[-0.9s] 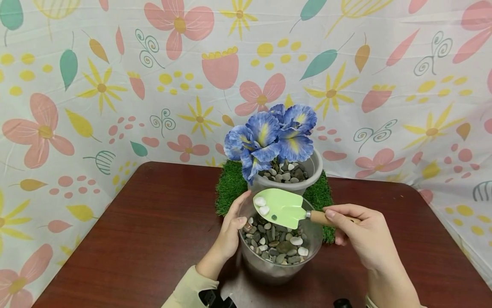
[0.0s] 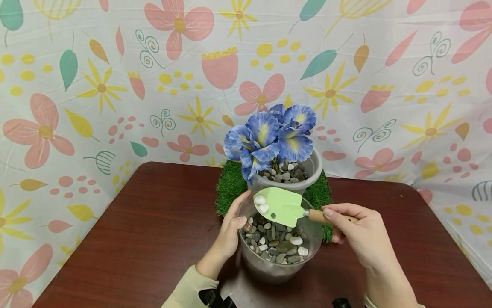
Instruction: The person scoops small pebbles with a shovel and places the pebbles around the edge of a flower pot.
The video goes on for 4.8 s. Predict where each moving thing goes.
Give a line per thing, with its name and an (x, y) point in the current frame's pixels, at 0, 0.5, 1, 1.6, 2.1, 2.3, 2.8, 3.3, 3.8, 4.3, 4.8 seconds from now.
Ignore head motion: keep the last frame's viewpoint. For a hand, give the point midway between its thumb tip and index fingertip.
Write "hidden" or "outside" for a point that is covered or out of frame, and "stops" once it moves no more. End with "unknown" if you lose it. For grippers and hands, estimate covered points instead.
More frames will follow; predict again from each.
green shovel with wooden handle: (294, 210) (294, 209) (301, 202) (315, 182) (322, 173) (323, 172) (325, 170) (326, 176) (326, 184) (324, 189) (323, 189)
small scoop of mostly white pebbles: (264, 206) (263, 204) (271, 194) (287, 175) (293, 168) (293, 167) hidden hidden hidden hidden hidden
right hand: (332, 211) (332, 209) (339, 203) (350, 185) (352, 176) (352, 175) (353, 181) (352, 191) (343, 207) (339, 215) (347, 210)

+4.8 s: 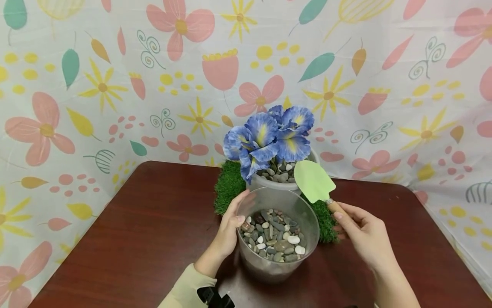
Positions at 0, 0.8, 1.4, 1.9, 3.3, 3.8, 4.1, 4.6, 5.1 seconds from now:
green shovel with wooden handle: (320, 189) (304, 201) (298, 209) (296, 226) (288, 230) (287, 232) (286, 236) (282, 236) (286, 234)
right hand: (343, 209) (339, 215) (323, 217) (325, 224) (308, 222) (306, 223) (308, 223) (308, 223) (316, 221)

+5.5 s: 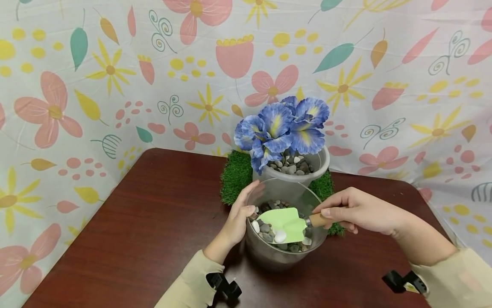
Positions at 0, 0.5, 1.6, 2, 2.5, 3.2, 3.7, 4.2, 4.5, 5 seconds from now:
green shovel with wooden handle: (296, 225) (299, 222) (308, 216) (313, 208) (318, 196) (323, 188) (324, 184) (323, 182) (322, 180) (327, 176)
scoop of gray and white pebbles: (269, 233) (272, 228) (281, 216) (285, 205) (292, 187) (298, 176) (299, 172) (298, 169) (298, 168) (302, 167)
left hand: (264, 194) (264, 194) (264, 194) (263, 195) (263, 195) (264, 194) (263, 194) (266, 192) (272, 189) (273, 189)
right hand: (328, 214) (333, 213) (346, 212) (350, 207) (355, 198) (356, 192) (355, 190) (353, 187) (354, 186) (358, 183)

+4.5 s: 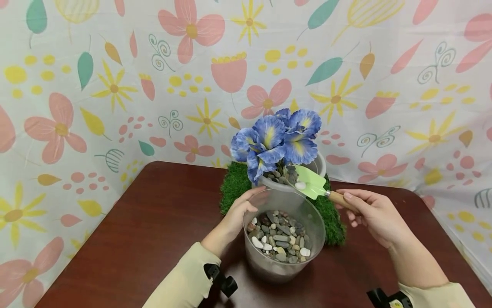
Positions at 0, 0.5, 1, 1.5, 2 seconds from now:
green shovel with wooden handle: (317, 188) (322, 184) (329, 182) (331, 174) (339, 170)
scoop of gray and white pebbles: (294, 177) (297, 176) (302, 176) (305, 173) (302, 176)
right hand: (349, 194) (352, 190) (359, 187) (360, 171) (367, 163)

